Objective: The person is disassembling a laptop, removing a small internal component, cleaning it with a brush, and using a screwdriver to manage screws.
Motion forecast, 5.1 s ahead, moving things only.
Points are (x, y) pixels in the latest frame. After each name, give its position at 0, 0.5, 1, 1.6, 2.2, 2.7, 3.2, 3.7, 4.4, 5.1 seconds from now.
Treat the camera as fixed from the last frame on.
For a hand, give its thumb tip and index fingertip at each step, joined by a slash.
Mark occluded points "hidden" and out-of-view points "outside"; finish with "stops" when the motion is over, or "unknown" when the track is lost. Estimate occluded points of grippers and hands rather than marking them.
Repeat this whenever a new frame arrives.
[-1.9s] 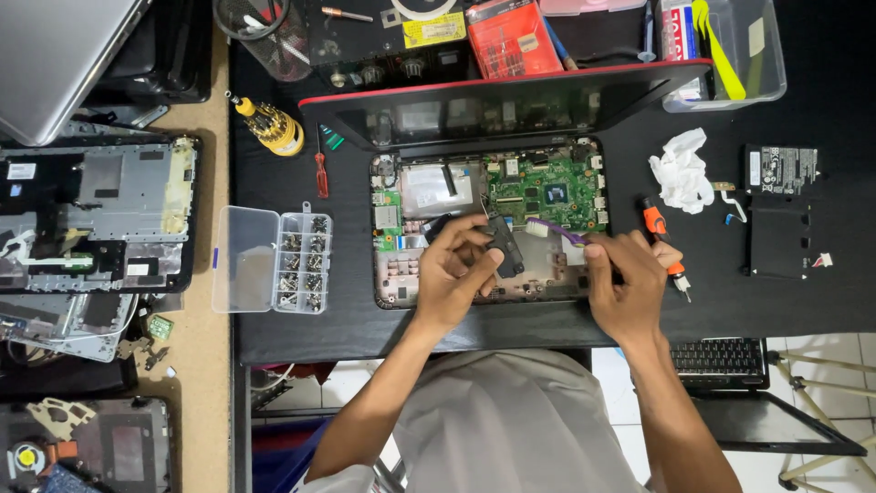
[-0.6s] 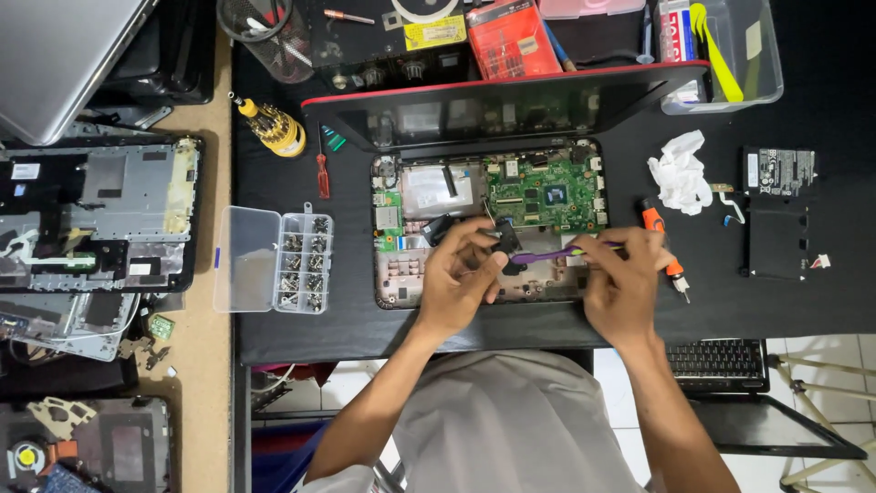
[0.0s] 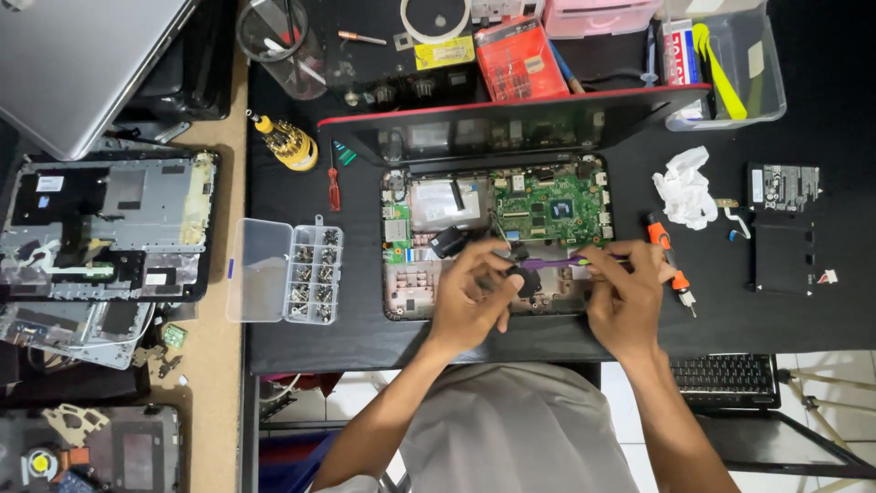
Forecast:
purple toothbrush: (558, 262) (551, 271) (551, 265) (549, 262) (545, 264) (559, 264) (554, 273) (544, 265) (535, 267) (574, 263)
left hand: (514, 277)/(506, 245) (514, 278)/(493, 252) (500, 271)/(481, 255) (509, 276)/(484, 253) (516, 282)/(499, 252) (518, 284)/(512, 248) (505, 275)/(497, 239) (519, 282)/(502, 250) (513, 278)/(490, 245) (505, 276)/(486, 247)
right hand: (600, 259)/(579, 258) (606, 274)/(577, 261) (615, 273)/(579, 257) (603, 271)/(573, 260) (597, 274)/(568, 261) (599, 265)/(580, 256) (589, 268)/(570, 259) (579, 260)/(556, 253) (570, 269)/(551, 262) (609, 262)/(594, 255)

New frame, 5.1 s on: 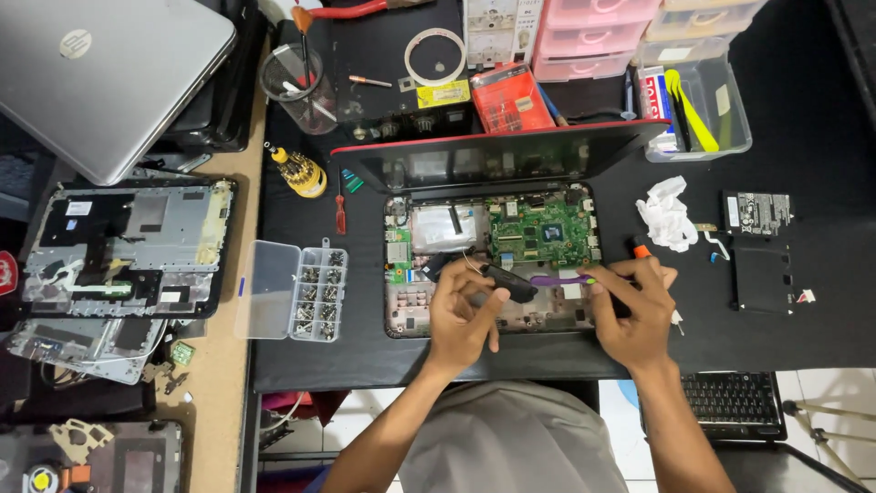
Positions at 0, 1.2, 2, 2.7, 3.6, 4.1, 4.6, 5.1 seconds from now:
small black laptop cooling fan: (509, 283) (508, 282) (522, 292) (524, 300) (514, 291) (517, 293) stops
purple toothbrush: (565, 281) (554, 283) (545, 277) (547, 277) (563, 281) (564, 280) (567, 272) (559, 274)
left hand: (500, 292)/(483, 265) (503, 292)/(491, 271) (509, 297)/(499, 266) (515, 300)/(513, 275) stops
right hand: (598, 279)/(583, 273) (589, 280)/(575, 276) (580, 279)/(565, 268) (581, 278)/(568, 266) (589, 280)/(581, 273) (593, 275)/(582, 269) (599, 273)/(591, 271) (590, 276)/(579, 269)

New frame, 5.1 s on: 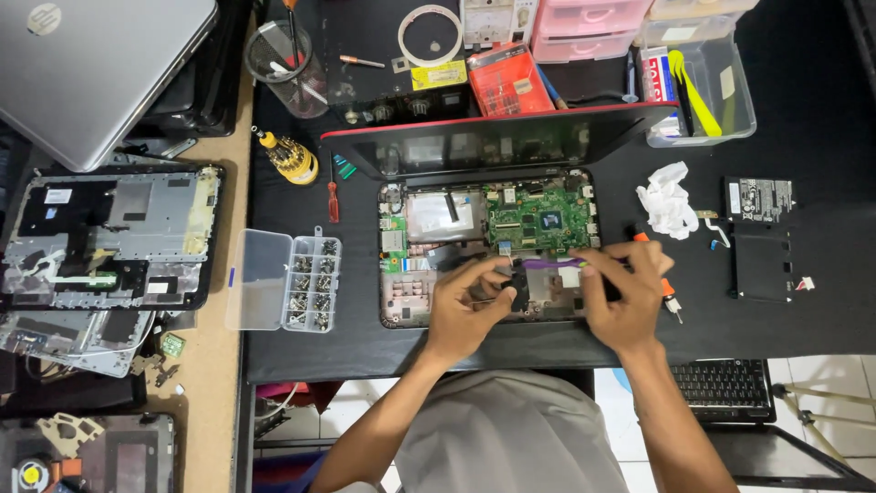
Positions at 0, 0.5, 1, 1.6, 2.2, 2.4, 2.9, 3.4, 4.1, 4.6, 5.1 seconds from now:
small black laptop cooling fan: (516, 286) (513, 283) (513, 282) (505, 279) (496, 265) (508, 274) (496, 267) (510, 275) (510, 279) (491, 268) (503, 275)
purple toothbrush: (556, 263) (554, 266) (559, 269) (547, 288) (535, 286) (520, 275) (529, 271) (517, 268) (522, 275) stops
left hand: (509, 292)/(507, 262) (508, 285)/(509, 257) (507, 285)/(505, 256) (497, 278)/(499, 252) (492, 279)/(480, 255) (501, 281)/(483, 253) (486, 273)/(471, 255) (500, 281)/(483, 256) (500, 288)/(483, 261) (482, 280)/(462, 258) (496, 287)/(476, 265)
right hand: (587, 265)/(576, 258) (583, 263)/(569, 257) (587, 267)/(577, 262) (575, 276)/(563, 275) (561, 289)/(552, 280) (547, 282)/(539, 288) (555, 276)/(548, 287) (540, 272)/(534, 289) (547, 278)/(541, 290) (557, 280)/(553, 286) (554, 281)/(548, 284)

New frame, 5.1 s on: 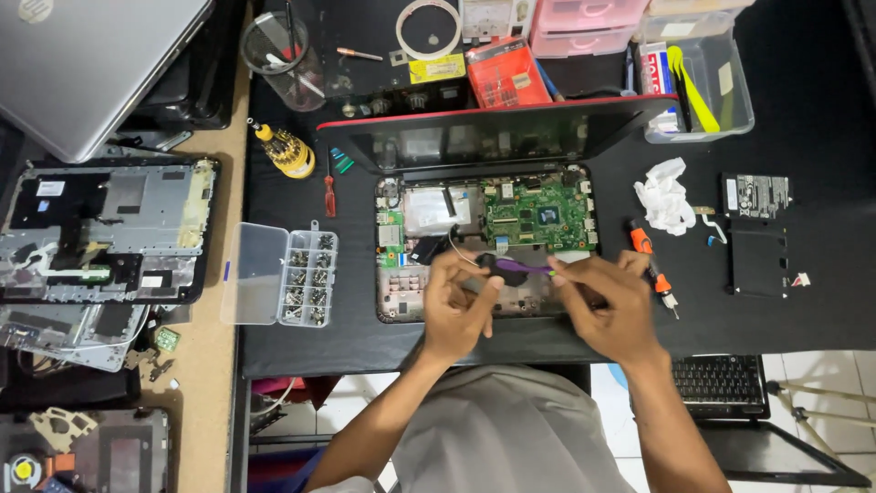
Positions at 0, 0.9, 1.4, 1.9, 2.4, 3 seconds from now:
purple toothbrush: (528, 268) (526, 272) (527, 274) (521, 270) (538, 265) (558, 269)
right hand: (554, 274)/(548, 278) (551, 277)/(541, 270) (554, 274)/(543, 267) (547, 274)/(538, 264) (569, 277)/(557, 266) (577, 277)/(571, 267)

